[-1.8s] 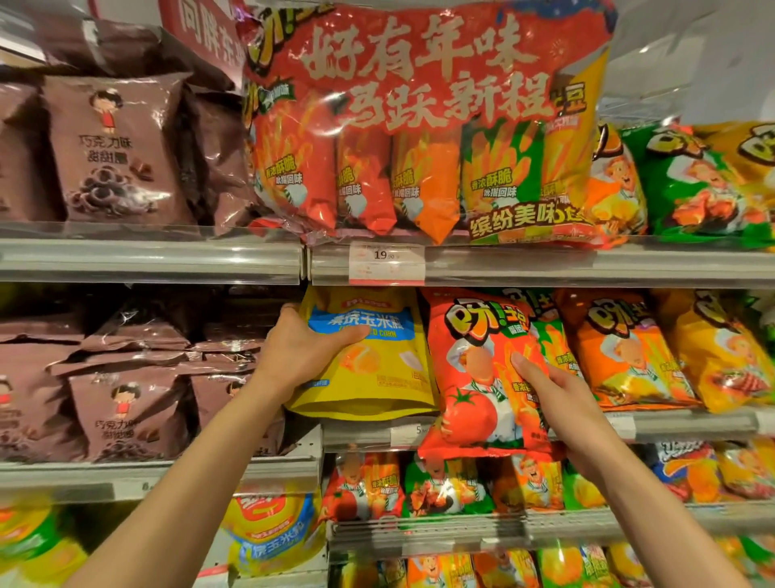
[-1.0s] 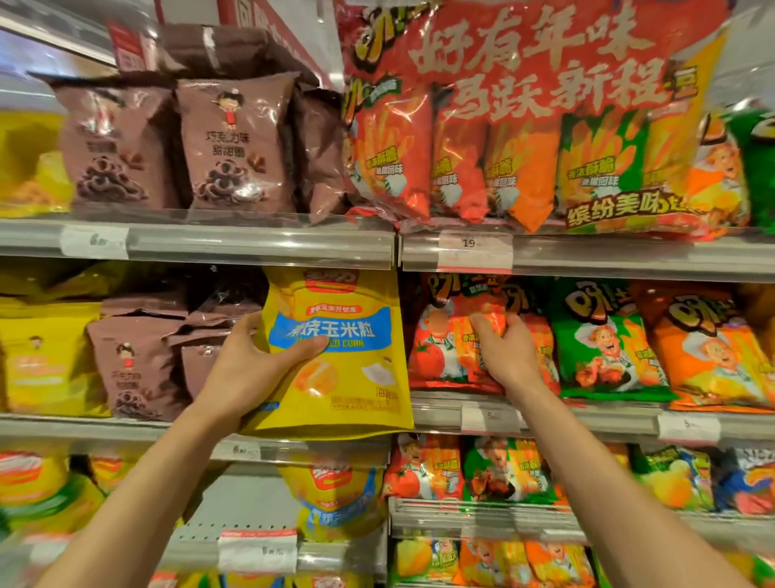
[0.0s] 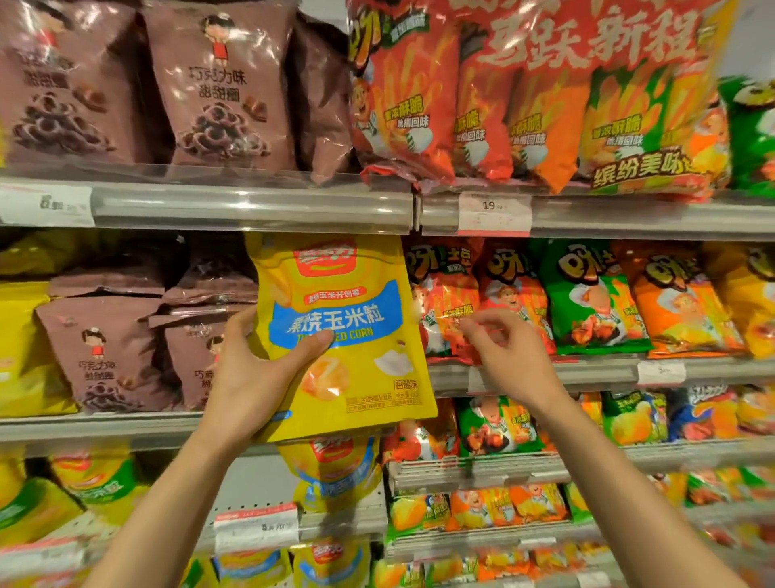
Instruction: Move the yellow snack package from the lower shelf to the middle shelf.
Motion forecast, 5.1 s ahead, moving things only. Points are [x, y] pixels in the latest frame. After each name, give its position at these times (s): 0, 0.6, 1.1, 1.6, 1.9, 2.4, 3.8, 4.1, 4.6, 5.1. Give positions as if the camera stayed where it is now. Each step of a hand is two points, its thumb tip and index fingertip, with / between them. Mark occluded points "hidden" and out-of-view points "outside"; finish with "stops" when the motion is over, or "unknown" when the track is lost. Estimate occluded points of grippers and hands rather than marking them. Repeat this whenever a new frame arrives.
yellow and blue corn snack pouch: [341, 336] [364, 385] [318, 445] [225, 474] [230, 471] [234, 472] [220, 471] [224, 467] [216, 474] [216, 474]
left hand: [328, 338]/[277, 305] [345, 416]/[303, 395] [291, 511]/[268, 473] [168, 522]/[154, 504] [170, 501]/[171, 488] [182, 490]/[185, 491] [163, 475]/[161, 465] [158, 480]/[153, 460] [110, 523]/[111, 512] [171, 533]/[175, 521]
right hand: [462, 320]/[465, 320] [403, 428]/[403, 397] [347, 519]/[357, 471] [228, 529]/[244, 506] [228, 507]/[240, 483] [226, 503]/[252, 469] [234, 475]/[245, 467] [237, 479]/[251, 467] [248, 519]/[248, 515] [352, 562]/[342, 555]

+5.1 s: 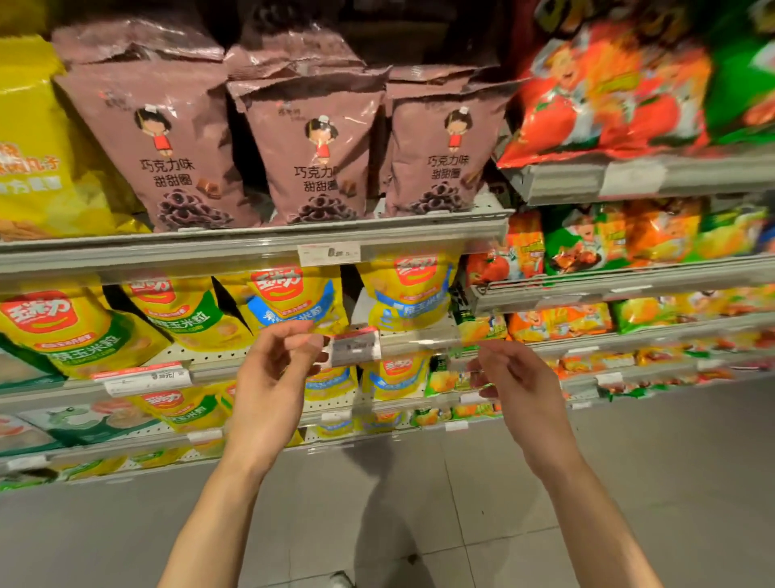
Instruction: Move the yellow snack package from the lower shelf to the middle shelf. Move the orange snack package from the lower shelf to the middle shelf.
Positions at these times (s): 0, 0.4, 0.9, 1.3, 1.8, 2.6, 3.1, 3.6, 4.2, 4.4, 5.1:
left hand: [313, 338]/[312, 328] [542, 311]/[538, 301] outside/[774, 192] outside outside outside outside outside outside outside outside
right hand: [487, 356]/[478, 351] [711, 338]/[707, 334] outside outside outside outside outside outside outside outside outside

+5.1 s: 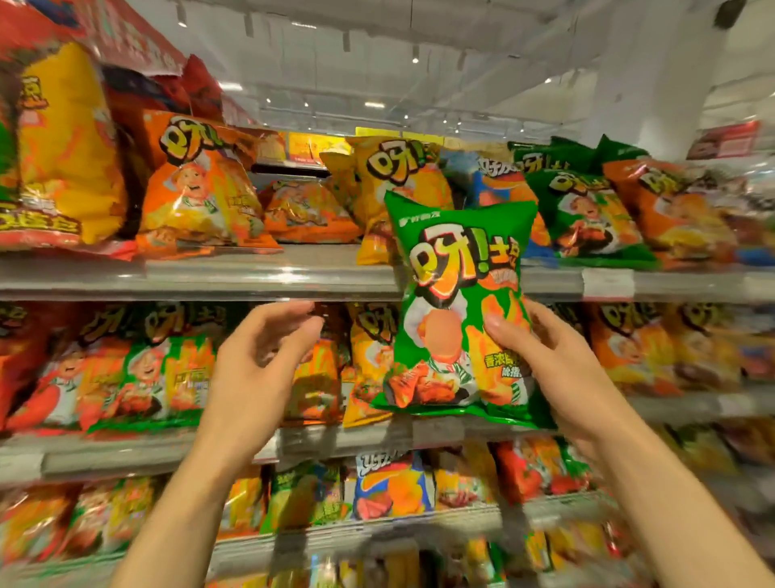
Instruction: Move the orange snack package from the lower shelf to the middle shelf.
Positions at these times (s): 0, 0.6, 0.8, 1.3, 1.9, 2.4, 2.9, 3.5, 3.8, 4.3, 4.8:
green potato-stick bag: [463, 309] [714, 368] [768, 367] outside outside [757, 231] [761, 229] [636, 209] [639, 211] [639, 203] [639, 203]
orange potato-stick bag: [668, 212] [668, 212] [668, 212] [668, 212] [668, 212] [685, 216] [700, 180] [654, 185] [651, 187] [701, 213] [708, 288]
left hand: [318, 324]/[315, 308] [618, 354]/[608, 337] [706, 337]/[678, 325] [696, 272]/[690, 263] [720, 219]/[684, 196] [716, 214]/[667, 181] [733, 175]/[681, 135] [680, 183]/[632, 143] [673, 188]/[630, 152] [727, 224]/[686, 182] [748, 313]/[680, 271]
right hand: [492, 323]/[490, 297] outside outside outside outside outside outside [707, 199]/[707, 181] [709, 203]/[699, 180] [743, 223]/[729, 208] [741, 310]/[733, 310]

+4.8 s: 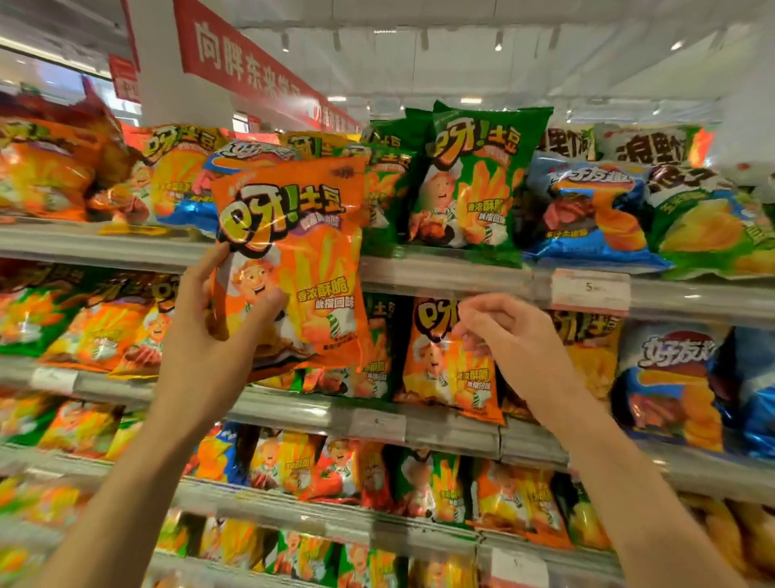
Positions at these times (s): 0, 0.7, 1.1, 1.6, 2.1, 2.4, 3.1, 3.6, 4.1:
orange potato-stick bag: [294, 267] outside outside outside outside [40, 147] [95, 177] stops
left hand: [272, 294]/[224, 241] outside outside outside outside [1, 150]/outside [32, 160]/[48, 146] [25, 190]/[36, 165] outside
right hand: [464, 311]/[460, 310] [181, 390]/[183, 385] [86, 336]/[83, 332] [67, 305]/[63, 302] [96, 198]/[113, 193] [108, 179]/[165, 147] [124, 182]/[166, 145] [68, 192]/[97, 166] [97, 163]/[115, 153]

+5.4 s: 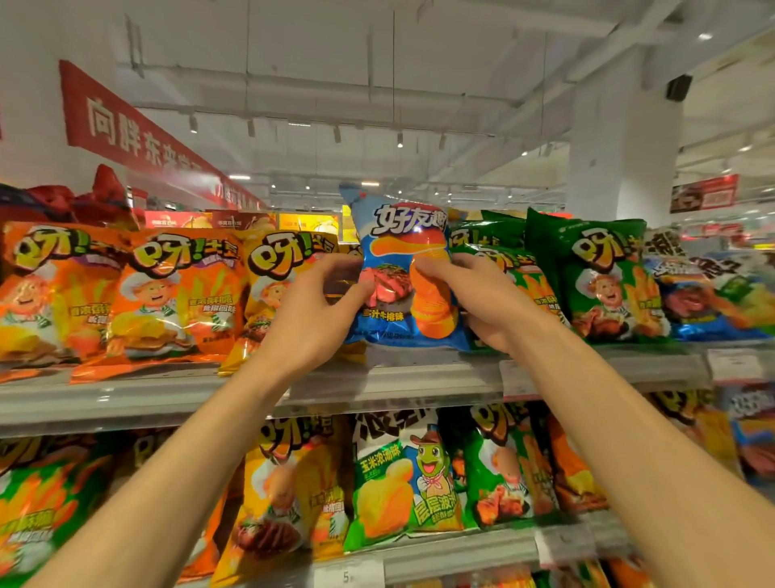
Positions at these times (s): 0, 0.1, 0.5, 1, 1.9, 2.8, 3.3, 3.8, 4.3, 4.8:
blue potato chip bag: [406, 269] [408, 264] [441, 285] [632, 449] outside outside outside outside outside outside
left hand: [371, 274]/[367, 256] [370, 279]/[368, 259] [391, 306]/[389, 286] [488, 463]/[481, 443] outside outside outside outside outside outside
right hand: [413, 260]/[421, 261] [413, 261]/[432, 254] [454, 277]/[464, 270] [667, 472]/[678, 436] outside outside outside outside outside outside

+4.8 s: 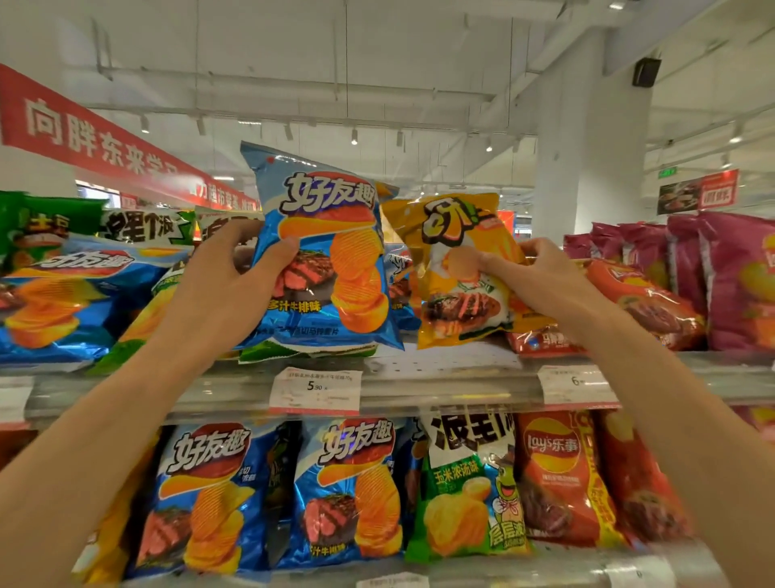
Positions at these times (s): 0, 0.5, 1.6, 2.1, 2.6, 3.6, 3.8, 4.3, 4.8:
blue potato chip bag: [325, 252] [421, 274] [408, 290] [408, 290] [408, 290] hidden hidden hidden hidden
yellow steak potato-stick bag: [460, 269] [556, 283] [515, 291] [402, 412] outside outside outside outside outside
left hand: [292, 233]/[277, 223] [407, 256]/[381, 249] [393, 296]/[387, 286] [190, 473]/[195, 444] outside outside outside outside outside
right hand: [472, 248]/[505, 245] [583, 266]/[588, 273] [551, 278]/[575, 262] [410, 453]/[446, 381] outside/[9, 578] outside outside outside outside

